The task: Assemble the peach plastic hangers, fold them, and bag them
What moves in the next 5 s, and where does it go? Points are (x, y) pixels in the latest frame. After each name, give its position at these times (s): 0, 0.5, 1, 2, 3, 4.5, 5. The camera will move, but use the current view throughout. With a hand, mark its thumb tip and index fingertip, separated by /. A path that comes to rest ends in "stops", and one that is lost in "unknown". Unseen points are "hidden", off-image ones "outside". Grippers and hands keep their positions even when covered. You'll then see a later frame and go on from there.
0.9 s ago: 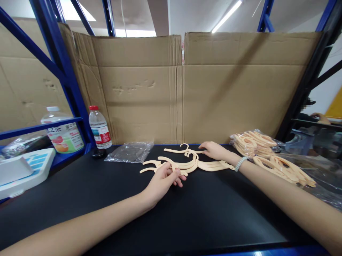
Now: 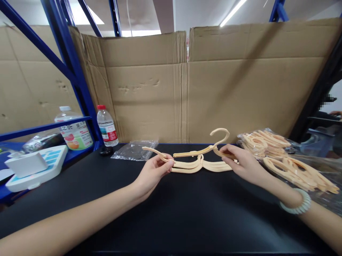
peach folding plastic hanger: (214, 147) (210, 162) (209, 162) (206, 167) (205, 151) (202, 168) (200, 165)
peach hanger end piece: (159, 154) (159, 160) (160, 161) (155, 163) (152, 164) (159, 172) (158, 169)
left hand: (176, 162)/(173, 163) (170, 166)/(170, 167) (169, 167)/(170, 167) (168, 175)/(162, 170) (165, 168)/(165, 165) (185, 203)/(189, 177) (186, 193)/(183, 168)
right hand: (224, 156)/(221, 155) (223, 166)/(220, 166) (224, 165)/(221, 165) (221, 170)/(217, 170) (222, 166)/(216, 163) (220, 174)/(214, 160) (210, 174)/(210, 158)

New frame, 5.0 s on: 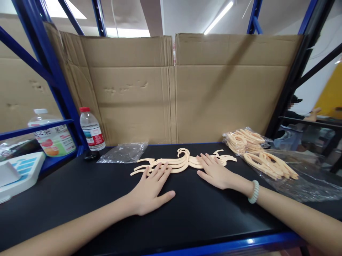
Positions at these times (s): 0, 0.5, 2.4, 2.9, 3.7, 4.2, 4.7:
peach folding plastic hanger: (188, 164) (182, 155) (183, 154) (183, 155) (184, 156) (185, 157) (192, 138)
peach folding plastic hanger: (188, 160) (182, 152) stops
peach folding plastic hanger: (187, 157) (182, 150) stops
peach folding plastic hanger: (186, 156) (181, 150) (182, 149) (181, 150) (181, 150) (181, 150) hidden
peach hanger end piece: (146, 171) (143, 159) (149, 160) (149, 160) (149, 160) (150, 160) (151, 154)
left hand: (174, 192)/(172, 168) (169, 174)/(168, 157) unknown
right hand: (197, 172)/(197, 157) (188, 162)/(191, 150) (190, 161)/(192, 149) (202, 159)/(198, 148) (206, 160)/(202, 158) (207, 160)/(207, 162) (212, 150)/(213, 151)

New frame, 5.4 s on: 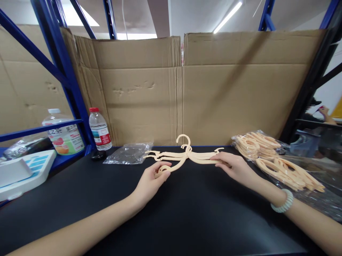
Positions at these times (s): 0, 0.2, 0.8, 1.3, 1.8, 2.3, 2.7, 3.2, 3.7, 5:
peach folding plastic hanger: (187, 155) (188, 156) (185, 154) (189, 161) (192, 184) (189, 184) (188, 184) (190, 181) (191, 183) (184, 179)
peach hanger end piece: (164, 169) (162, 167) (162, 167) (161, 165) (175, 169) hidden hidden hidden hidden hidden
left hand: (172, 172)/(172, 166) (170, 169)/(169, 164) (171, 169)/(169, 165) (169, 168)/(166, 162) (179, 173)/(177, 170) (183, 177)/(184, 168) (182, 176)/(179, 166) (177, 185)/(181, 168) (180, 193)/(187, 173) (175, 189)/(179, 178)
right hand: (217, 162)/(211, 161) (217, 161)/(214, 159) (219, 160)/(212, 158) (217, 158)/(213, 153) (208, 167)/(211, 169) (204, 193)/(189, 179) (203, 193)/(191, 181) (203, 197)/(189, 175) (201, 192)/(191, 172) (205, 194)/(191, 180)

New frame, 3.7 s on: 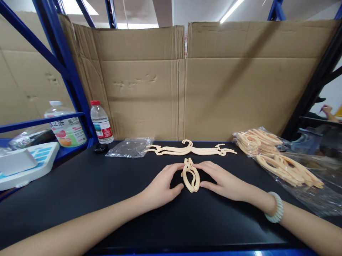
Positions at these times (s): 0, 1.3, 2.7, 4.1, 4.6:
peach folding plastic hanger: (191, 176) (185, 172) stops
peach folding plastic hanger: (191, 149) (191, 149) (192, 150) (193, 147) (202, 136)
left hand: (180, 185)/(187, 166) (176, 181)/(180, 172) (175, 178)/(179, 169) (172, 170)/(173, 164) (169, 165)/(166, 156)
right hand: (201, 185)/(191, 166) (205, 186)/(191, 174) (220, 154)/(215, 150) (219, 154)/(218, 154) (225, 151)/(223, 150)

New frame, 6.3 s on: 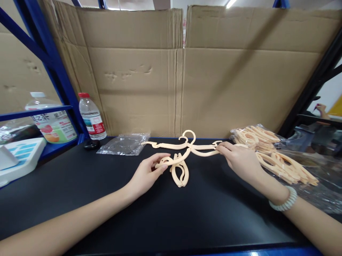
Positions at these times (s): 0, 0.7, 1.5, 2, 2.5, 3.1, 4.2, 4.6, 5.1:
peach folding plastic hanger: (180, 172) (180, 172) (180, 172) (180, 172) (180, 172) (181, 173) (171, 166) stops
peach folding plastic hanger: (190, 146) (186, 145) (191, 181) (188, 175) (186, 174) (201, 170) (188, 168) stops
left hand: (169, 165)/(171, 157) (169, 164)/(170, 158) (179, 166)/(179, 162) (180, 170)/(178, 157) (180, 171)/(178, 159) (183, 197)/(192, 173) (184, 196)/(184, 168) (182, 189)/(184, 167) (166, 178)/(173, 162)
right hand: (228, 151)/(218, 150) (220, 153)/(212, 146) (205, 163)/(206, 160) (200, 184)/(187, 169) (203, 190)/(187, 171) (202, 172)/(194, 162) (197, 184)/(183, 171) (191, 179)/(179, 167) (199, 182)/(188, 172)

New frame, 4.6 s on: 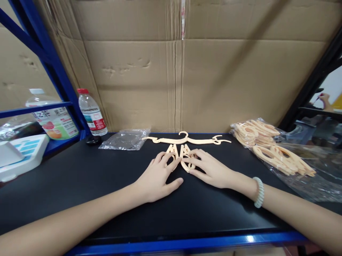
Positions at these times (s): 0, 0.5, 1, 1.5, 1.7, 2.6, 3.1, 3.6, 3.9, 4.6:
peach folding plastic hanger: (186, 140) (186, 140) (186, 140) (186, 140) (187, 140) (186, 142) (189, 135) (197, 124) (185, 135) (185, 138)
left hand: (182, 180)/(183, 160) (166, 171)/(172, 156) (168, 171)/(174, 155) (166, 156)/(166, 152) (165, 157)/(166, 152) (164, 159)/(171, 156) (162, 156)/(164, 151) (158, 150)/(153, 139) (164, 156)/(163, 137) (165, 154)/(166, 147)
right hand: (190, 171)/(179, 160) (199, 174)/(188, 165) (199, 174)/(188, 166) (213, 150)/(209, 149) (219, 147)/(214, 141) (212, 148)/(211, 150) (216, 144)/(214, 144) (222, 139)/(219, 139) (216, 146)/(212, 147) (225, 143)/(215, 139)

